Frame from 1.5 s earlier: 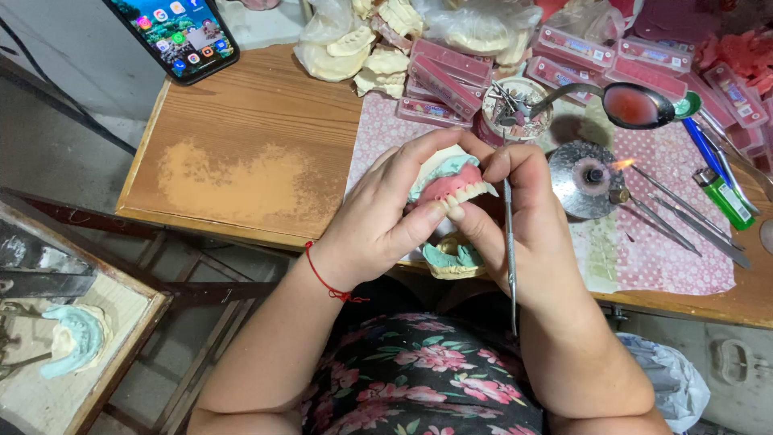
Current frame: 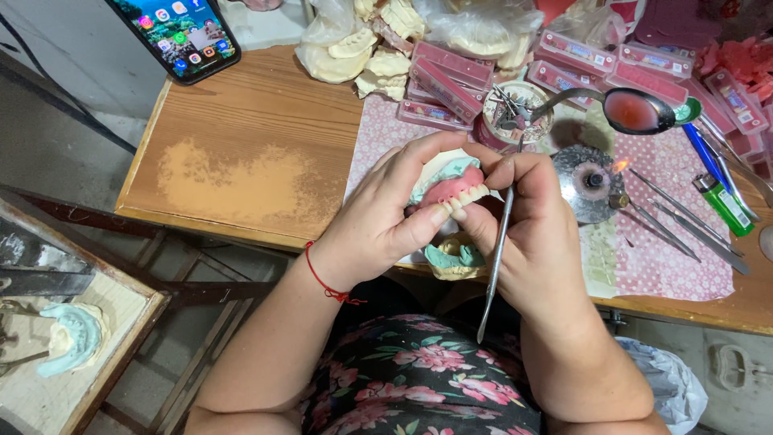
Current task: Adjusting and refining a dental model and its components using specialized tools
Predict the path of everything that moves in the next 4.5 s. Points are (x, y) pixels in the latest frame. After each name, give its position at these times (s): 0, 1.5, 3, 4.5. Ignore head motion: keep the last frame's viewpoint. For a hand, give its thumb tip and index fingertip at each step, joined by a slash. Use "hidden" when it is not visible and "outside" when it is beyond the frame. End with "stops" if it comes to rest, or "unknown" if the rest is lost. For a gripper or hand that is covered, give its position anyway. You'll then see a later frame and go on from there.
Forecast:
dental model with pink wax denture on a hinged articulator: (451, 199) (454, 210) (459, 255) (464, 250)
long metal wax carving tool: (499, 251) (529, 282) (515, 296) (545, 307)
left hand: (448, 210)/(458, 140) (454, 269)/(453, 139) (459, 299)/(487, 206) (449, 246)/(484, 193)
right hand: (457, 206)/(495, 192) (473, 298)/(518, 228) (465, 319)/(519, 257) (491, 271)/(505, 257)

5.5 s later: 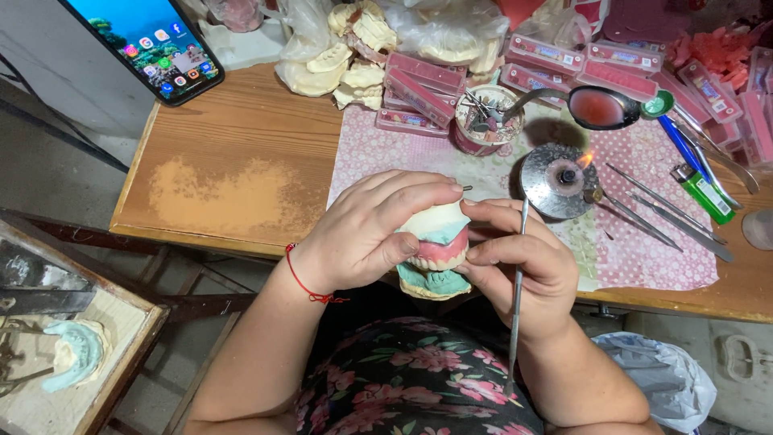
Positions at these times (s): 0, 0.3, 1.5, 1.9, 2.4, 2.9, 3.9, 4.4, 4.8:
dental model with pink wax denture on a hinged articulator: (436, 247) (435, 246) (439, 247) (439, 243) (423, 238) (432, 241) (441, 249) stops
long metal wax carving tool: (518, 294) (518, 293) (524, 286) (505, 285) (485, 288) (502, 291) (565, 290) (559, 307) (559, 302)
left hand: (414, 243)/(454, 192) (413, 245)/(454, 193) (413, 240)/(453, 194) (413, 234)/(452, 192) (394, 218)/(432, 188) (413, 338)/(451, 192) (449, 290)/(463, 199) stops
right hand: (462, 265)/(472, 259) (461, 266)/(471, 259) (467, 330)/(502, 263) (457, 292)/(505, 258) (428, 292)/(482, 263) (450, 290)/(499, 263) (512, 272)/(542, 269) (500, 279)/(527, 283) (495, 277)/(522, 278)

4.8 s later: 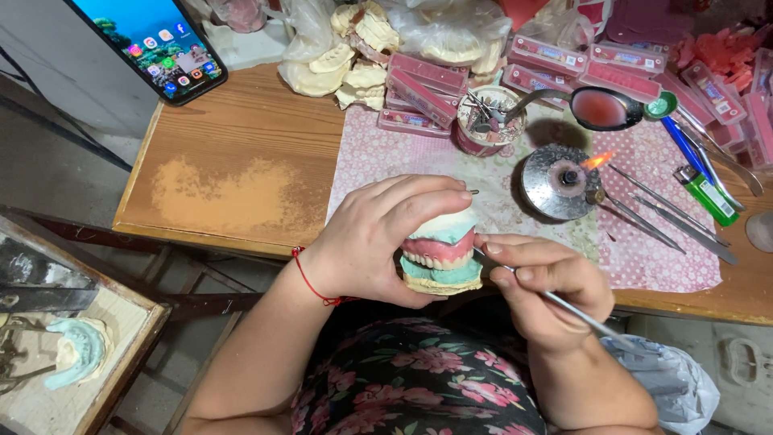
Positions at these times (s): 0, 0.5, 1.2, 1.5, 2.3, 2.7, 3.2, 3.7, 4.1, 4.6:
long metal wax carving tool: (562, 303) (615, 259) (606, 282) (604, 290) (587, 269) (532, 312) (592, 333) (526, 324) (519, 319) (510, 314)
right hand: (497, 278)/(525, 279) (507, 262)/(526, 262) (505, 272)/(524, 271) (502, 273)/(521, 272) (540, 246)/(531, 230) (476, 271)/(486, 259) (579, 293)/(532, 238) (474, 278)/(480, 264) (466, 267)/(480, 267) (464, 266)/(478, 263)

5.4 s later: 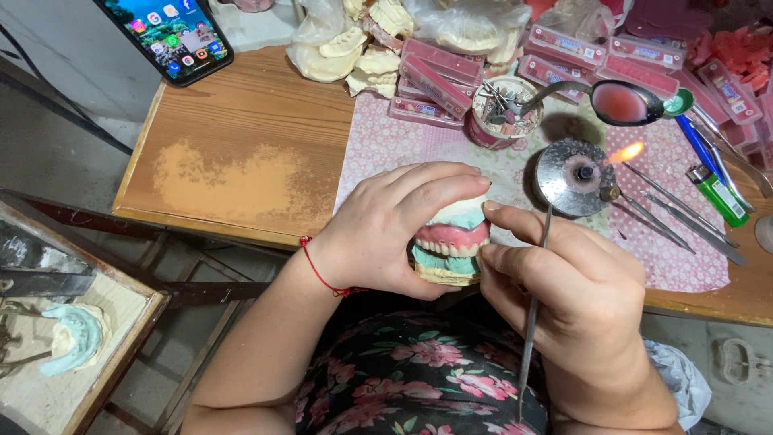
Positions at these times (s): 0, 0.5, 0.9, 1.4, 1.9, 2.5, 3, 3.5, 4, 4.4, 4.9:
dental model with pink wax denture on a hinged articulator: (451, 239) (455, 242) (458, 244) (458, 233) (447, 214) (428, 203) (433, 201) (443, 209) (452, 209) (465, 210) (467, 211)
long metal wax carving tool: (533, 311) (607, 294) (612, 309) (666, 308) (577, 250) (607, 234) stops
left hand: (463, 278)/(481, 187) (457, 282)/(480, 190) (456, 283)/(484, 193) (469, 285)/(475, 177) (443, 254)/(438, 135) (416, 163)/(404, 115) (413, 162)/(399, 106) (432, 201)/(420, 137) (444, 178)/(449, 158) (436, 177)/(445, 167) (441, 169)/(446, 168)
right hand: (479, 258)/(494, 258) (549, 249)/(559, 245) (607, 274)/(565, 235) (587, 265)/(541, 252) (576, 254)/(589, 254) (486, 311)/(504, 223) (455, 287)/(479, 229) (460, 203)/(481, 129) (460, 199)/(466, 141) stops

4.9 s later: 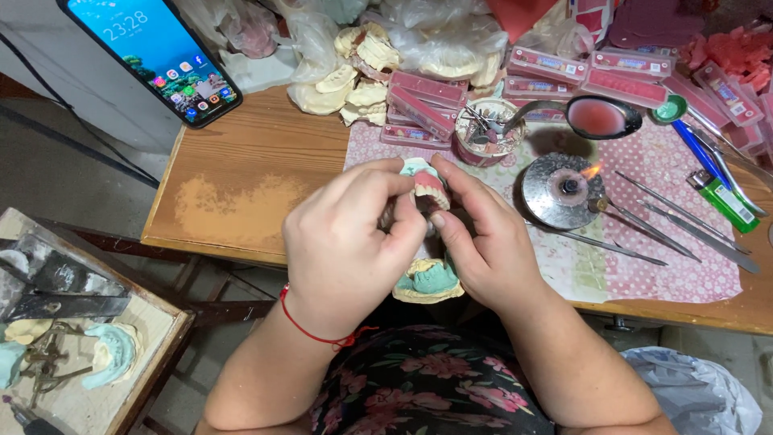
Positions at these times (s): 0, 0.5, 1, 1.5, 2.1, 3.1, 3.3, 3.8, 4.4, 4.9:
dental model with pink wax denture on a hinged articulator: (429, 227) (423, 226) (421, 223) (421, 222) (425, 193) (425, 193) (425, 193) (425, 193) (425, 193) hidden
small white denture tooth: hidden hidden (403, 183) (395, 172) (362, 341) hidden hidden hidden hidden outside
corded rotary grinding handpiece: (29, 422) (29, 422) (29, 422) (29, 422) (29, 422) (29, 422) (20, 434) (133, 402) (176, 387) outside
left hand: (404, 190)/(409, 188) (402, 186)/(422, 179) (392, 176)/(412, 176) (387, 169)/(402, 166) (352, 341)/(369, 318) outside outside outside outside outside
right hand: (437, 216)/(437, 161) (435, 215)/(438, 163) (435, 213)/(438, 160) (436, 214)/(439, 160) (398, 341)/(378, 312) outside outside outside outside outside

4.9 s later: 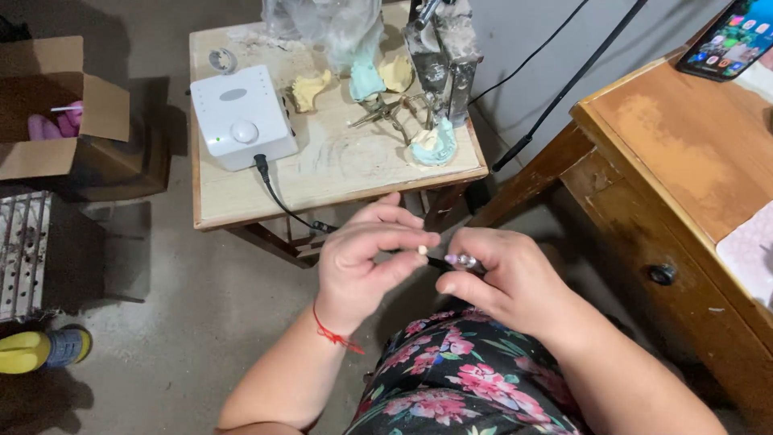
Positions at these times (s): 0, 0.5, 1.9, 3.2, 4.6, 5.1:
small white denture tooth: (423, 250) (432, 260) stops
left hand: (431, 257)/(428, 239) (433, 267)/(438, 250) stops
right hand: (434, 279)/(457, 274) (434, 268)/(462, 267) (432, 279)/(480, 270) (432, 273)/(476, 263) stops

